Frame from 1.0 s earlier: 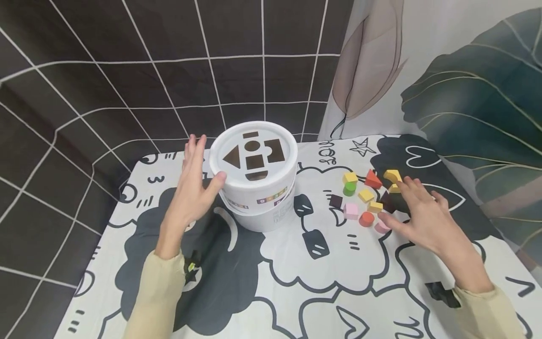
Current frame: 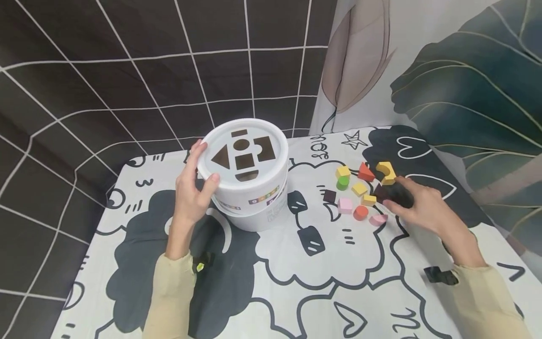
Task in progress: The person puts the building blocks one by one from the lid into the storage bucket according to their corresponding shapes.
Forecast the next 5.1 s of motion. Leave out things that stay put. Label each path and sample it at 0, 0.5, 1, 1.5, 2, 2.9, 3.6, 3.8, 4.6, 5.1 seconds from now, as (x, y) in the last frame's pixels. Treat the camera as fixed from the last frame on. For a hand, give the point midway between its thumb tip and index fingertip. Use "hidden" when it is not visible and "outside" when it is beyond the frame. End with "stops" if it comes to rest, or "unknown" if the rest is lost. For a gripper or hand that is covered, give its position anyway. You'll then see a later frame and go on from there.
yellow arch block: (387, 172) (387, 172) (387, 172) (387, 171) (386, 171) (377, 157) (351, 140) (333, 136) (284, 136) (270, 138)
right hand: (397, 191) (403, 179) (396, 174) (393, 171) (392, 172) (384, 156) (358, 139) (341, 134) (292, 132) (276, 135)

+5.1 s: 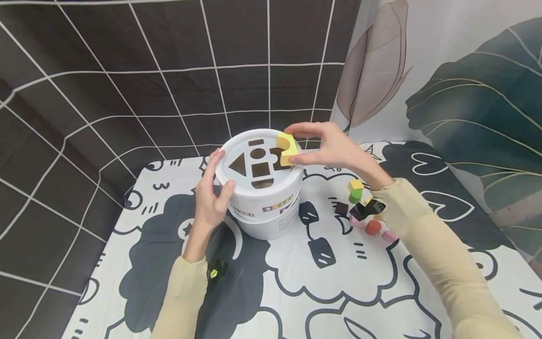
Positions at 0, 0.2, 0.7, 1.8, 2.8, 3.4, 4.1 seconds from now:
right hand: (292, 146) (288, 147) (285, 150) (360, 155) (412, 190) (412, 219) (406, 232)

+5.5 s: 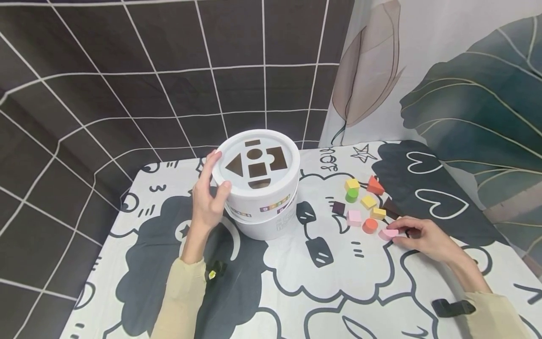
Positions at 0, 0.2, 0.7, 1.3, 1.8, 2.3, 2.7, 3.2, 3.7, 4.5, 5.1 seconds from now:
pink semicircle block: (389, 234) (388, 233) (390, 228) (378, 205) (349, 185) (321, 173) (300, 169) (275, 170) (261, 177) hidden hidden
right hand: (396, 235) (397, 236) (397, 229) (385, 208) (357, 188) (329, 175) (307, 170) (283, 170) (268, 178) (270, 175) (329, 166)

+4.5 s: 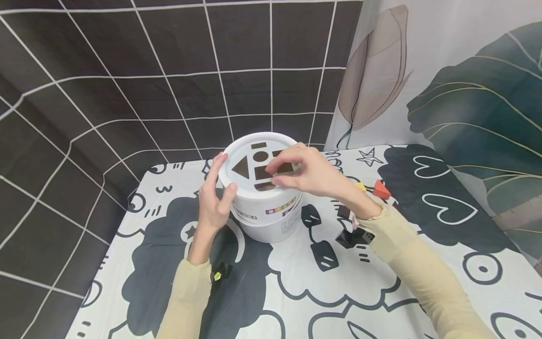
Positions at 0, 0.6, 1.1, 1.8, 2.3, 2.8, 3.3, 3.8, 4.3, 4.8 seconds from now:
right hand: (276, 178) (335, 169) (369, 186) (388, 216) (393, 224) (391, 230) (388, 232) stops

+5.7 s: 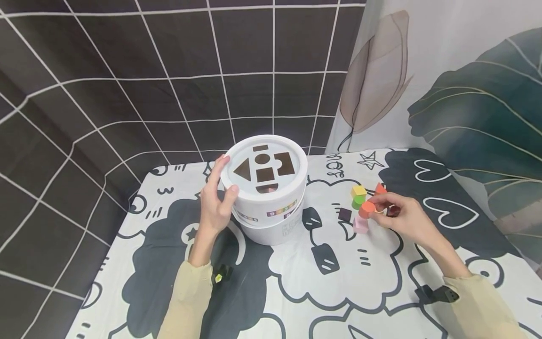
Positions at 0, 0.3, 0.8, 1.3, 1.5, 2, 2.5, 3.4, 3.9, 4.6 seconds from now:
orange cylinder block: (367, 209) (361, 197) (345, 175) (325, 159) (317, 157) (294, 151) (280, 149) (263, 152) (262, 157) hidden
right hand: (376, 211) (371, 199) (352, 175) (332, 159) (324, 156) (301, 148) (286, 147) (269, 150) (269, 149) (359, 153)

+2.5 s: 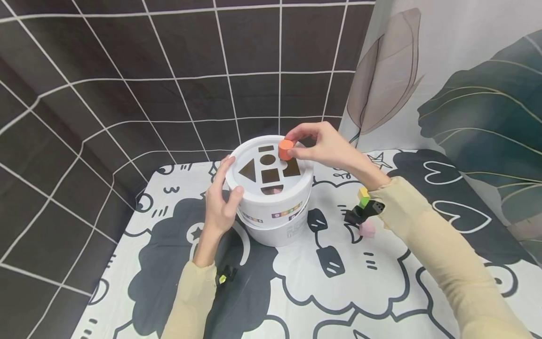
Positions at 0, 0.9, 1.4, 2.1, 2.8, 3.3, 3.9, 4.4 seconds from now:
orange cylinder block: (285, 150) (269, 153) (267, 158) hidden hidden hidden hidden hidden
right hand: (292, 148) (275, 151) (275, 150) (366, 154) (412, 198) (417, 212) (415, 217) (414, 219)

